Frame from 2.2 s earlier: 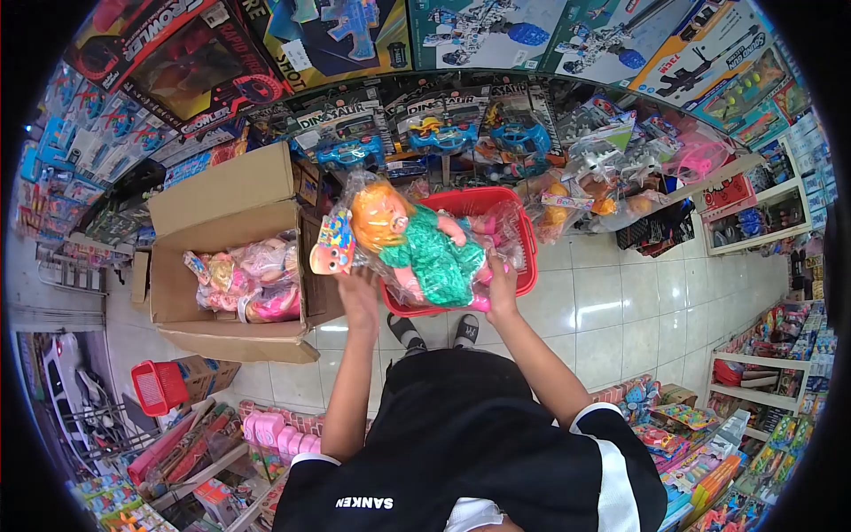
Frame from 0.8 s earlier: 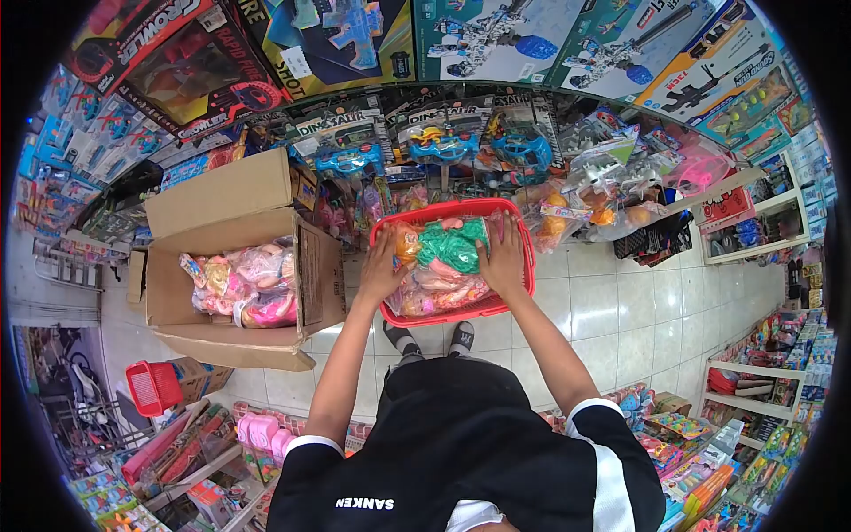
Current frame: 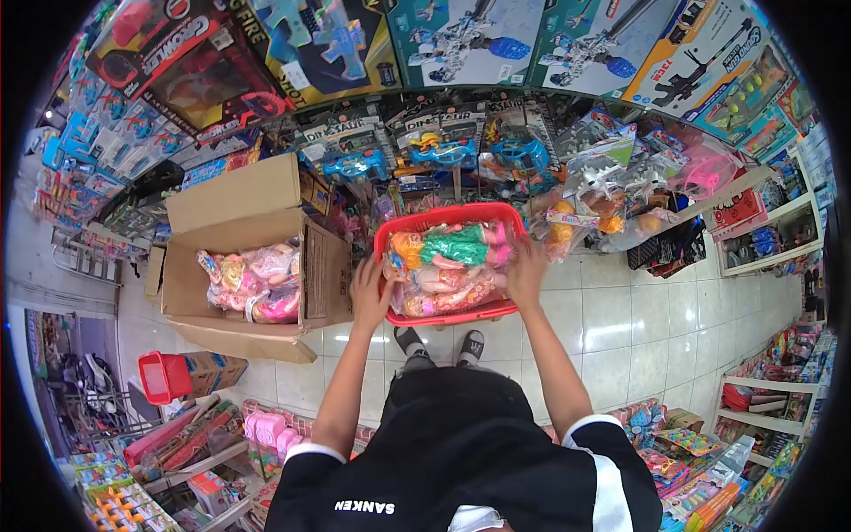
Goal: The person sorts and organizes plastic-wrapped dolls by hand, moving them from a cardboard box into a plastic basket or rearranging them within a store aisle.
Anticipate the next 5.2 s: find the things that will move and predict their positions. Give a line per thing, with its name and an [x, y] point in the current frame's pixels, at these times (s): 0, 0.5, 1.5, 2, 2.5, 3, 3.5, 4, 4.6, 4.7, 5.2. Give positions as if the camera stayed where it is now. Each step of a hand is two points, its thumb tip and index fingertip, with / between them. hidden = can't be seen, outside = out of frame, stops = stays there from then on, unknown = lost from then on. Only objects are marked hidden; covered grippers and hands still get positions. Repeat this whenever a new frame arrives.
bagged baby doll in white and pink outfit: [273, 262] [273, 262] [273, 262] [273, 262] [273, 262] [271, 263] [260, 245] [212, 258] [214, 260] [214, 259] [189, 264]
bagged doll in red dress: hidden hidden [231, 263] [231, 263] [231, 263] [231, 263] [231, 263] [231, 263] [262, 263] [264, 263] [219, 251]
left hand: [392, 282]/[382, 261] [378, 432]/[376, 428] [330, 448]/[334, 446] [250, 396]/[254, 398] [158, 289]/[157, 283] [234, 285]/[243, 274] [202, 285]/[207, 267] [179, 278]/[181, 252] [180, 274]/[182, 253] [180, 274]/[183, 254] [160, 281]/[164, 264]
right hand: [512, 257]/[516, 239] [510, 373]/[511, 374] [409, 378]/[415, 376] [389, 342]/[390, 339] [433, 317]/[446, 327] [247, 265]/[248, 242] [227, 250]/[233, 245] [183, 244]/[192, 251] [268, 265]/[269, 249] [269, 270]/[275, 263] [235, 251]/[240, 245]

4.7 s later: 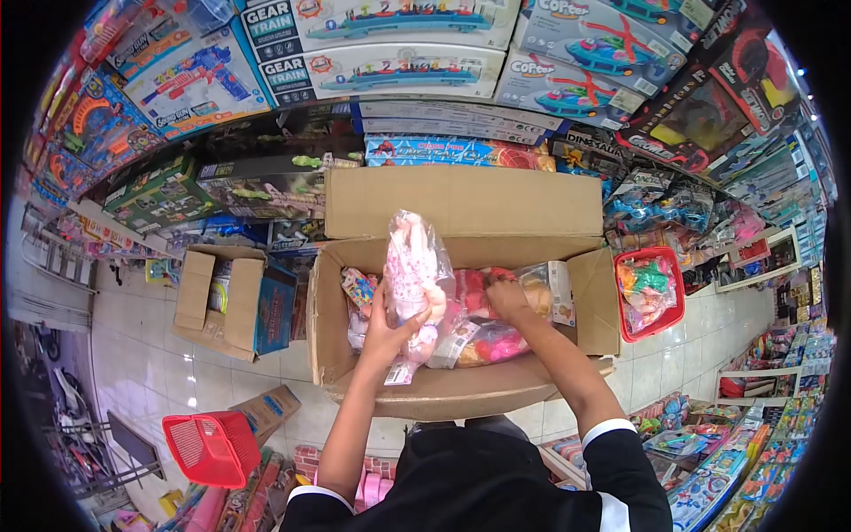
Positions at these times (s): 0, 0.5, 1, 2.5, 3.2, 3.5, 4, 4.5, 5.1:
bagged baby doll in white and pink outfit: [414, 285] [391, 296] [514, 324] [634, 273] [638, 303] [653, 297] [654, 313] stops
bagged doll in red dress: [481, 291] [501, 277] [677, 325] [680, 300] [637, 275] [655, 276] [648, 271] stops
left hand: [425, 316]/[393, 277] [420, 337]/[393, 299] [570, 385]/[543, 338] [669, 290]/[651, 267] [675, 315]/[652, 297] [674, 320]/[667, 291] [656, 329]/[671, 295] [667, 336]/[668, 303] [533, 451]/[528, 458]
right hand: [492, 300]/[494, 291] [544, 280]/[543, 273] [701, 347]/[691, 326] [715, 313]/[713, 309] [666, 274]/[666, 266] [690, 283]/[686, 268] [675, 322]/[677, 301] [674, 321]/[680, 306] [629, 391]/[628, 390]

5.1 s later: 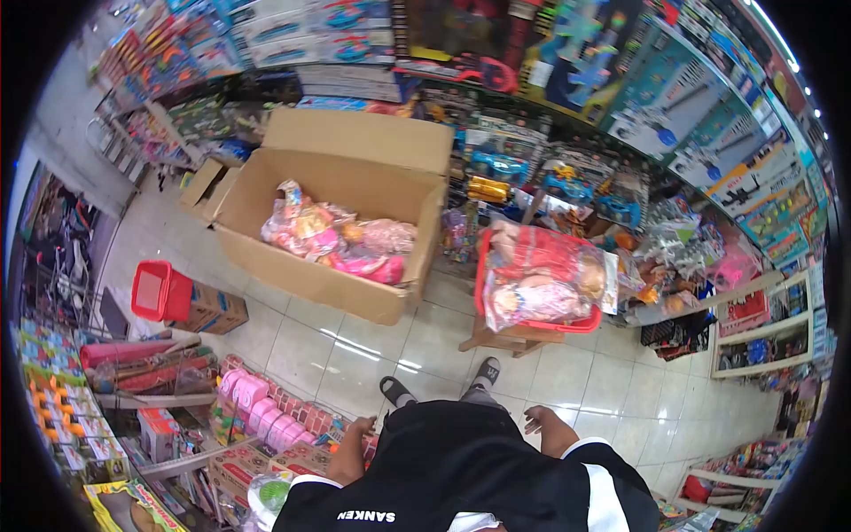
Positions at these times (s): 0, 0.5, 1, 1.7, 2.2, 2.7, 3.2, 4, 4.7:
bagged doll in gold dress: [314, 222] [314, 222] [314, 222] [314, 222] [314, 222] [314, 222] [312, 221] [286, 186] [267, 196]
left hand: [378, 416]/[375, 425] [335, 415]/[338, 423] [307, 387]/[311, 394] [244, 285]/[246, 287] [218, 175]/[221, 172] [294, 215]/[297, 215] [290, 230]/[297, 234] [274, 203]/[289, 189] [249, 187]/[258, 188]
right hand: [521, 413]/[525, 416] [435, 361]/[441, 360] [428, 349]/[434, 351] [443, 332]/[450, 330] [486, 287]/[495, 288] [328, 196]/[342, 188] [323, 235]/[335, 224] [304, 170]/[300, 174] [336, 268]/[348, 246]

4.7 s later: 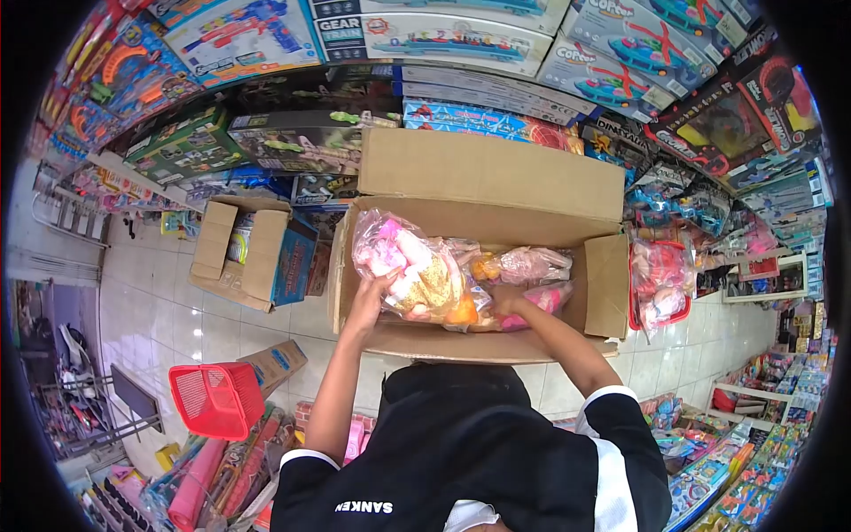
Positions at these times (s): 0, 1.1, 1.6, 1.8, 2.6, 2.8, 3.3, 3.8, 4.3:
bagged doll in gold dress: [423, 279] [434, 292] [588, 337] [628, 343] [671, 294] [675, 291] [673, 284] [662, 297] [658, 308]
bagged doll in hot pink dress: [529, 305] [643, 320] [667, 399] [668, 416] [690, 380] [693, 371] [703, 337] [717, 285] [696, 273]
left hand: [390, 275]/[394, 267] [367, 288]/[381, 265] [558, 351]/[556, 316] [612, 350]/[609, 325] [664, 283]/[660, 276] [667, 274]/[667, 273] [664, 272]/[665, 270] [656, 295]/[653, 292] [654, 311]/[639, 309]
right hand: [493, 321]/[488, 288] [694, 373]/[691, 349] [697, 442]/[700, 425] [691, 451]/[692, 438] [714, 390]/[712, 387] [718, 374]/[717, 372] [728, 335]/[730, 332] [742, 273]/[738, 269] [712, 271]/[712, 251]

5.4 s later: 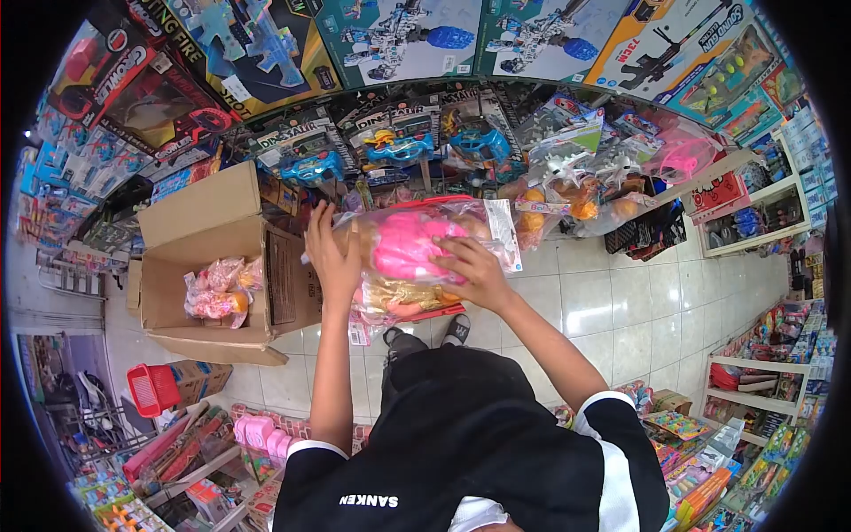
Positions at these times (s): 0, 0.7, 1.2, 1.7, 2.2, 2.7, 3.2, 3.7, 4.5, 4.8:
left hand: [356, 227]/[332, 207] [366, 248]/[350, 235] [368, 248]/[353, 235] [353, 286]/[340, 263] [361, 451]/[357, 452] [333, 451]/[339, 452] [302, 443]/[306, 442] [207, 379]/[211, 377] [209, 292]/[213, 285] [216, 308]/[222, 293]
right hand: [446, 285]/[436, 259] [439, 291]/[432, 263] [438, 294]/[434, 267] [428, 305]/[436, 281] [470, 401]/[481, 397] [372, 366]/[379, 363] [342, 350]/[348, 349] [341, 314]/[344, 315] [288, 318]/[299, 321] [215, 272]/[217, 267]

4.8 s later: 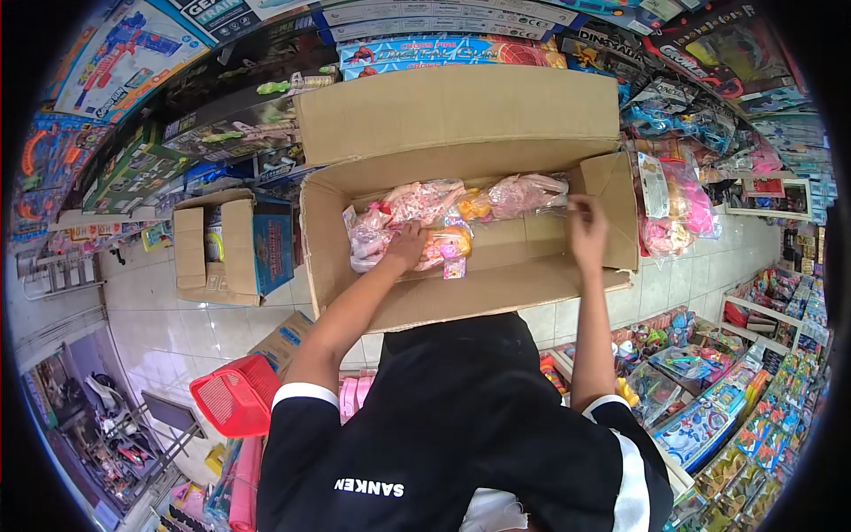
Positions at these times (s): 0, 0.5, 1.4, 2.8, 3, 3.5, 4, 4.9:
bagged doll in red floral dress: [419, 249] [418, 253] [430, 255] [461, 353] [490, 359] [606, 350] [680, 315] [700, 211]
bagged doll in pale pink floral dress: [513, 197] [506, 200] [524, 187] [619, 314] [625, 339] [665, 348] [686, 328] [726, 201]
left hand: [419, 255]/[426, 232] [421, 246]/[429, 235] [405, 263]/[412, 258] [421, 376]/[420, 367] [453, 375]/[444, 358] [584, 366]/[581, 349] [668, 324]/[669, 315] [689, 224]/[690, 220]
right hand: [573, 206]/[573, 200] [509, 185]/[510, 178] [556, 197]/[553, 191] [650, 319]/[639, 309] [657, 347]/[648, 337] [702, 356]/[696, 346] [721, 332]/[710, 320] [743, 214]/[748, 190]

